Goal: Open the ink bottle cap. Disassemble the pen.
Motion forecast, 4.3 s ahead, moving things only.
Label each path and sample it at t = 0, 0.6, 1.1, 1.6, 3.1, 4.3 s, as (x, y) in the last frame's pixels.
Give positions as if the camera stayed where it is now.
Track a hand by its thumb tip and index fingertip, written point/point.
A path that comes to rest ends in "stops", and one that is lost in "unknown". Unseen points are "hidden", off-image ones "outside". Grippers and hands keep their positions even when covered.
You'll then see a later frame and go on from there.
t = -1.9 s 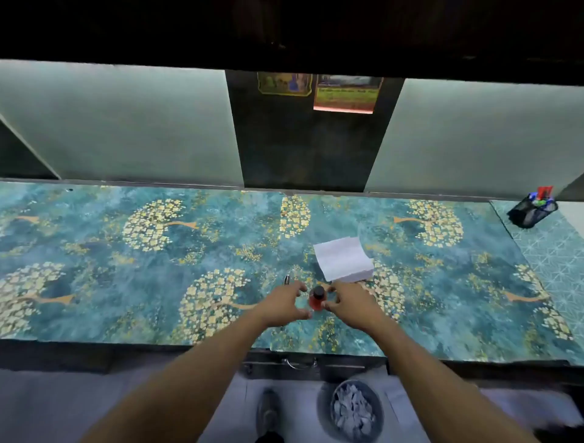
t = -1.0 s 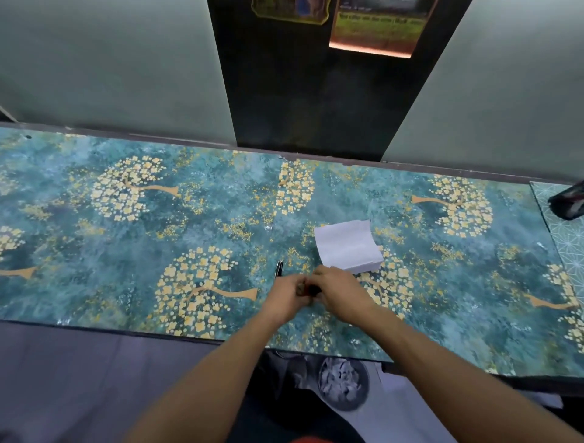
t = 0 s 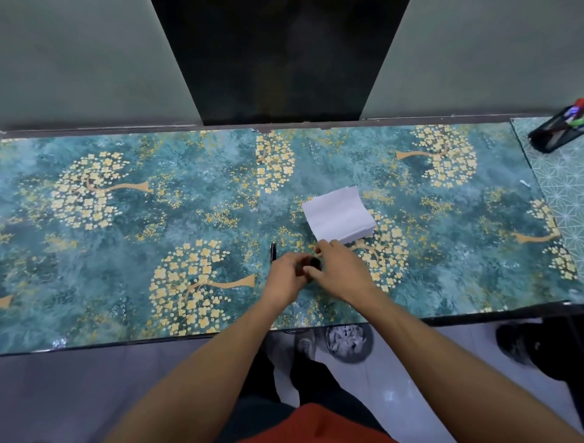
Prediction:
black ink bottle cap: (314, 264) (314, 265) (315, 261) (349, 270) hidden hidden
black pen cap with silver clip: (273, 251) (273, 251) (273, 251) (273, 251) (270, 227) (268, 229)
black pen barrel: hidden hidden hidden hidden (248, 295) (247, 273)
left hand: (308, 277)/(313, 258) (312, 276)/(316, 262) (317, 275)/(316, 257) (301, 276)/(290, 250) (250, 267)/(249, 268) (251, 269)/(250, 279)
right hand: (306, 267)/(316, 252) (315, 270)/(306, 256) (317, 270)/(312, 258) (347, 275)/(350, 267) (265, 229)/(267, 225) (262, 232)/(269, 226)

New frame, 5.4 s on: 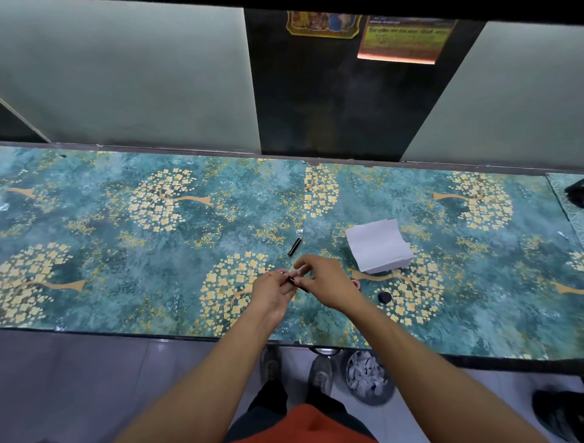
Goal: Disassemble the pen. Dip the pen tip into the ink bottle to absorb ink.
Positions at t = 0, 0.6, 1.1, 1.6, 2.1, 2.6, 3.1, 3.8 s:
thin pen refill with orange-red tip: hidden hidden (278, 287) (301, 283) (349, 275) (364, 278) hidden hidden
left hand: (289, 278)/(288, 272) (305, 283)/(310, 281) (274, 296)/(278, 290) (298, 286)/(302, 285) (354, 279)/(357, 276) (361, 284)/(370, 286) (359, 285)/(368, 289) (359, 284)/(359, 289)
right hand: (296, 280)/(296, 270) (320, 265)/(317, 268) (315, 272)/(312, 274) (304, 278)/(305, 283) (357, 268)/(354, 268) (370, 277)/(366, 275) (363, 272)/(369, 274) (365, 274)/(365, 275)

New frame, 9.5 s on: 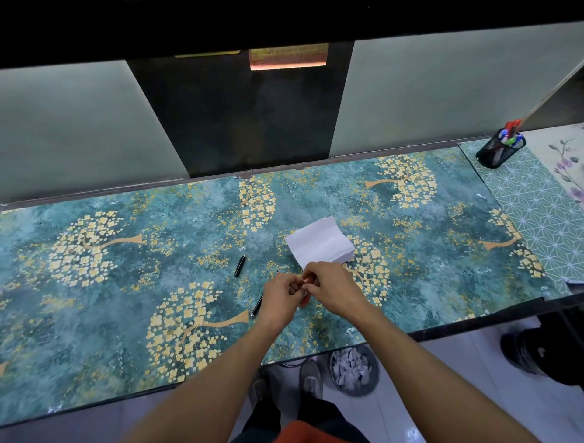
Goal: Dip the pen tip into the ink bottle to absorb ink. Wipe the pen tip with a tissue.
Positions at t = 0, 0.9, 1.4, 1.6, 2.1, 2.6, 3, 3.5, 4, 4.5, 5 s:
thin pen refill with orange-red tip: (305, 282) (299, 284) (295, 284) (292, 285) (286, 285) (287, 282) (301, 271) (285, 272) (282, 281) (277, 292) (273, 303)
white tissue sheet: (319, 242) (319, 242) (319, 242) (319, 242) (316, 244) (310, 246) (314, 254) (296, 277) (287, 301) (284, 301) (290, 296)
left hand: (302, 290)/(305, 290) (302, 294)/(307, 296) (302, 289)/(303, 287) (298, 289)/(301, 287) (292, 288)/(297, 286) (294, 285)/(297, 284) (296, 275)/(298, 271) (283, 283)/(285, 280) (282, 318)/(286, 315) (278, 313)/(282, 313) (281, 308)/(285, 312)
right hand: (305, 283)/(306, 279) (302, 279)/(309, 281) (313, 261)/(320, 275) (326, 255)/(332, 270) (332, 245)/(342, 240) (326, 245)/(332, 246) (333, 253)/(329, 252) (302, 305)/(288, 275) (284, 305)/(283, 305) (288, 309)/(282, 305) (293, 292)/(286, 295)

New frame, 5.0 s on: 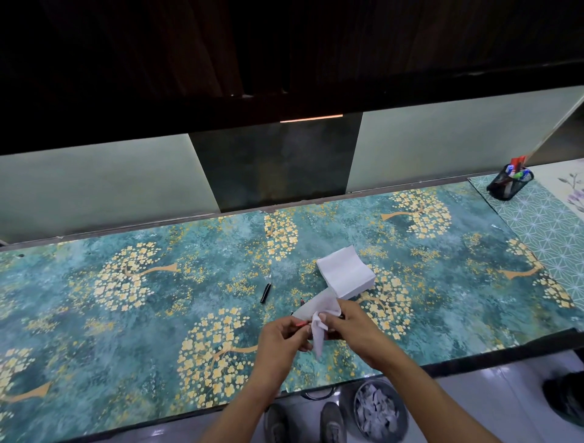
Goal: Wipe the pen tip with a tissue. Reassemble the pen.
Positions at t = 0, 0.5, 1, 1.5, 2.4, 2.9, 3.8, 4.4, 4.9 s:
black pen barrel: (291, 326) (291, 326) (291, 326) (291, 326) (291, 326) (291, 326) (245, 338) (245, 345) (235, 347)
thin pen refill with orange-red tip: (302, 323) (310, 321) (311, 325) (314, 324) (282, 328) (265, 330) (218, 315) (230, 318) (243, 319)
white tissue sheet: (318, 316) (325, 318) (326, 318) (330, 315) (364, 326) (338, 334) stops
left hand: (310, 329)/(314, 332) (305, 319)/(311, 330) (306, 318)/(311, 338) (309, 320)/(314, 335) (290, 334)/(296, 331) (266, 343)/(269, 339) (230, 321)/(230, 321) (238, 327)/(239, 325) (248, 332)/(245, 325)
right hand: (320, 314)/(313, 317) (326, 313)/(319, 309) (327, 313)/(322, 310) (331, 313)/(327, 309) (357, 297)/(364, 291) (293, 305)/(293, 300) (257, 339)/(259, 336) (257, 342)/(261, 340) (249, 340)/(250, 338)

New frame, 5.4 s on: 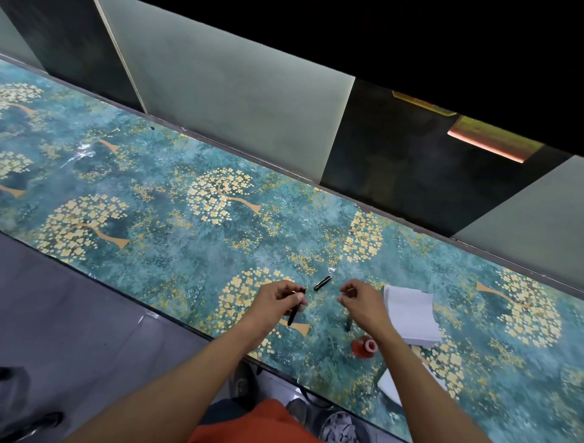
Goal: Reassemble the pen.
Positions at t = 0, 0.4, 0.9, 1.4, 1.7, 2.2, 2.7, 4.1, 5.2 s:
black pen barrel: (293, 313) (282, 302) (292, 306) (297, 313) (296, 313) (294, 310) (294, 310) (300, 306) (282, 331)
dark pen grip section: (349, 322) (349, 322) (313, 277) (316, 288) (315, 289) (309, 294) (310, 292) (314, 291) (296, 301)
left hand: (301, 295)/(304, 293) (288, 292)/(297, 288) (295, 298)/(305, 296) (300, 304)/(311, 304) (298, 304)/(310, 304) (299, 301)/(310, 302) (299, 300)/(309, 301) (306, 303)/(312, 297) (291, 320)/(287, 315)
right hand: (338, 298)/(340, 293) (359, 306)/(354, 302) (326, 269)/(326, 263) (327, 278)/(327, 274) (325, 280)/(325, 275) (312, 290)/(311, 287) (314, 289)/(312, 277) (316, 285)/(316, 272) (332, 263)/(331, 270)

